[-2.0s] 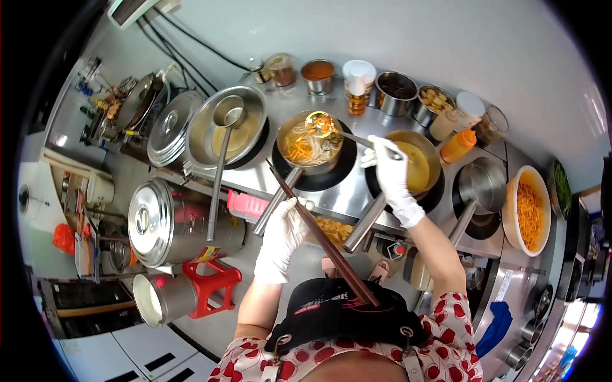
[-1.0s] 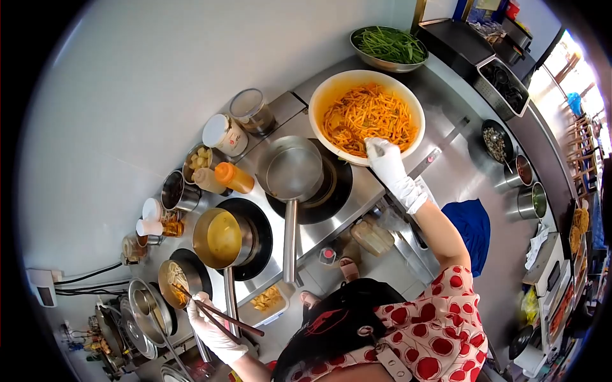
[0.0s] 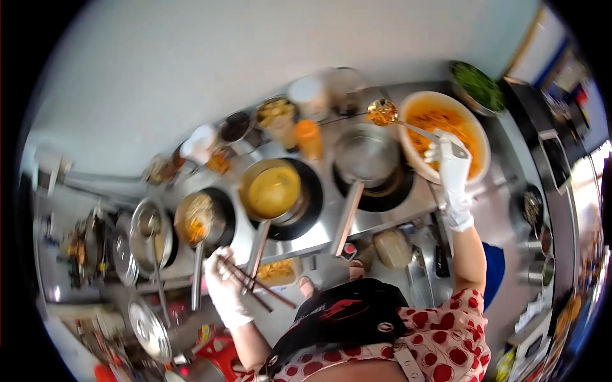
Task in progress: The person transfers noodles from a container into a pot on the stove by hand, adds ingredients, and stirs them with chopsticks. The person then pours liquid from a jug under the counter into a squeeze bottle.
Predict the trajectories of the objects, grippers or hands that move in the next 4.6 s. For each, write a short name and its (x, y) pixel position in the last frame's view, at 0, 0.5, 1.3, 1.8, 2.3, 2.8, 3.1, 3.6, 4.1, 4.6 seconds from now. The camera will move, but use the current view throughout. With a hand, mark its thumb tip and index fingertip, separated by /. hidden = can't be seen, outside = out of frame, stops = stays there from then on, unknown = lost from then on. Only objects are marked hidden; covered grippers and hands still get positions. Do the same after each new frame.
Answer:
long brown wooden chopsticks: (252, 284) (219, 297) (243, 282) (272, 287) (269, 268) (260, 285) (290, 265) (290, 267) (203, 253) (194, 237)
metal slotted serving spoon: (413, 128) (219, 232) (426, 164) (442, 148) (426, 150) (431, 159) (428, 166) stops
left hand: (219, 258)/(225, 253) (188, 282)/(190, 279) (217, 232)/(223, 225) (240, 238)/(251, 235) (258, 240)/(261, 237) (248, 254)/(249, 246) (257, 250)/(266, 247) (222, 274)/(232, 260) (177, 296)/(174, 290) (190, 295)/(186, 290)
right hand: (442, 136)/(434, 133) (207, 245)/(200, 240) (425, 187)/(428, 185) (440, 164)/(442, 165) (427, 168)/(430, 168) (434, 186)/(441, 170) (333, 266)/(329, 220) (242, 284)/(238, 280) (188, 255)/(184, 247) (176, 236)/(176, 233)

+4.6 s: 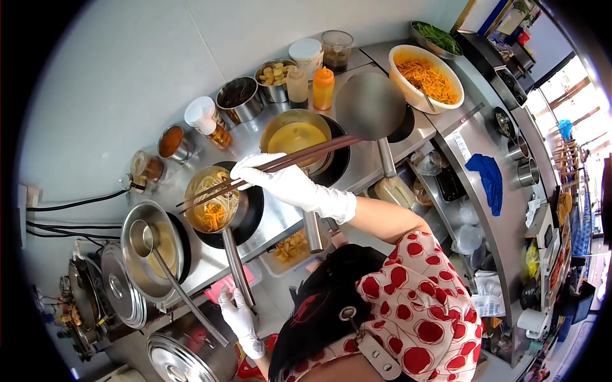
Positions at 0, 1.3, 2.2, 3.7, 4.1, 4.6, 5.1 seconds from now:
long brown wooden chopsticks: (270, 169) (228, 188) (233, 180) (229, 185) (227, 180) (229, 164) (227, 165)
left hand: (235, 292)/(227, 289) (248, 287)/(228, 284) stops
right hand: (242, 176)/(235, 177) (217, 198)/(214, 197) (222, 183)/(223, 180) (218, 194)/(216, 192) (211, 195)/(213, 194) (214, 175)/(223, 172) unknown

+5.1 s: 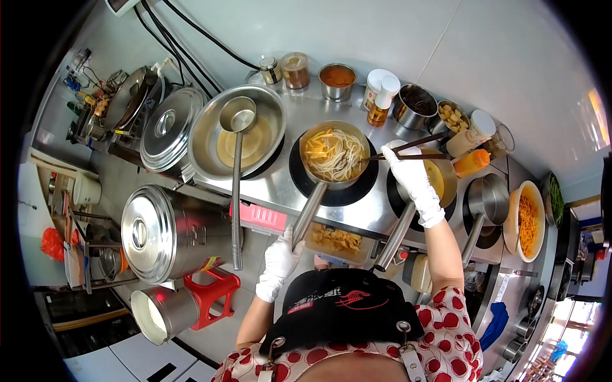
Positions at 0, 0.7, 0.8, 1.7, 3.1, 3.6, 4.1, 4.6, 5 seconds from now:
long brown wooden chopsticks: (403, 156) (399, 154) (389, 156) (395, 155) (393, 148) (390, 145) (413, 152) (410, 152) (404, 154)

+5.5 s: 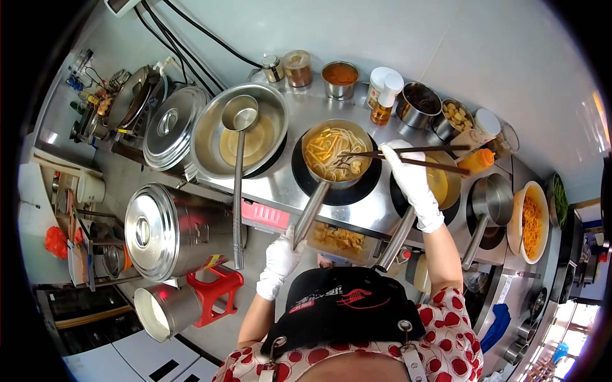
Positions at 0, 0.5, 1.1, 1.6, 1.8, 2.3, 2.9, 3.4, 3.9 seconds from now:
long brown wooden chopsticks: (404, 156) (403, 165) (382, 157) (392, 155) (386, 163) (386, 157) (407, 156) (406, 150) (407, 157)
left hand: (304, 242)/(290, 225) (304, 242)/(290, 224) (302, 238)/(287, 225) (295, 233)/(283, 222) stops
right hand: (385, 150)/(385, 152) (386, 161)/(383, 161) (367, 153)/(365, 151) (379, 151)/(376, 149) (369, 158)/(369, 157) (370, 152)/(368, 149) (383, 152)/(382, 151) (385, 145)/(383, 147) (390, 152)/(387, 154)

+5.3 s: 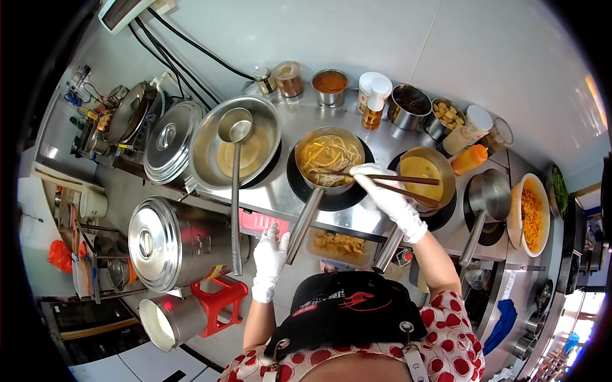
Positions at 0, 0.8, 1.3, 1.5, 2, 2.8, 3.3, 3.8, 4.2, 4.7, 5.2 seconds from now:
long brown wooden chopsticks: (376, 180) (372, 172) (354, 169) (370, 159) (396, 154) (398, 155) (407, 153) (370, 166) (392, 166) (381, 175) (385, 160)
left hand: (286, 235)/(276, 226) (285, 235)/(274, 227) (286, 236)/(276, 228) (284, 237)/(274, 229) (284, 237)/(273, 230) (286, 237)/(275, 229) (284, 236)/(274, 229) (294, 238)/(281, 228) (301, 244)/(288, 232) stops
right hand: (359, 177)/(356, 173) (355, 168)/(353, 167) (340, 166)/(340, 162) (350, 157)/(349, 154) (380, 153)/(378, 152) (379, 151)/(379, 154) (391, 147)/(390, 147) (356, 165)/(354, 161) (376, 162)/(375, 162) (366, 171)/(363, 172) (366, 158)/(363, 157)

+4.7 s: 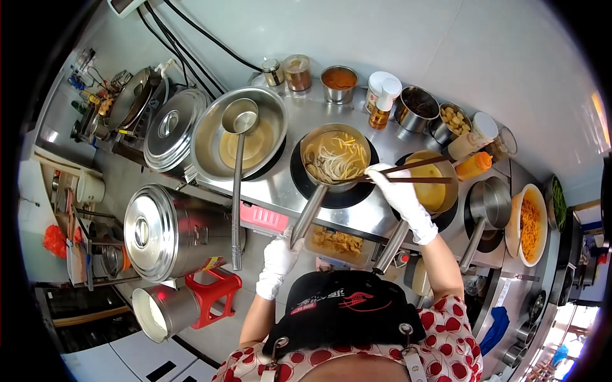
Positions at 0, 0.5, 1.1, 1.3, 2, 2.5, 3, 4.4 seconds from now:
long brown wooden chopsticks: (387, 176) (392, 161) (394, 170) (407, 174) (425, 193) (449, 205) (428, 198) (576, 266)
left hand: (302, 240)/(289, 226) (302, 240)/(289, 226) (303, 240)/(289, 227) (303, 239)/(290, 227) (295, 240)/(287, 220) (289, 226)/(279, 211) (310, 222)/(304, 208) unknown
right hand: (374, 171)/(371, 172) (376, 158)/(373, 157) (387, 165)/(385, 163) (397, 169)/(395, 165) (436, 188)/(428, 185) (450, 204)/(452, 196) (435, 203)/(430, 195) unknown

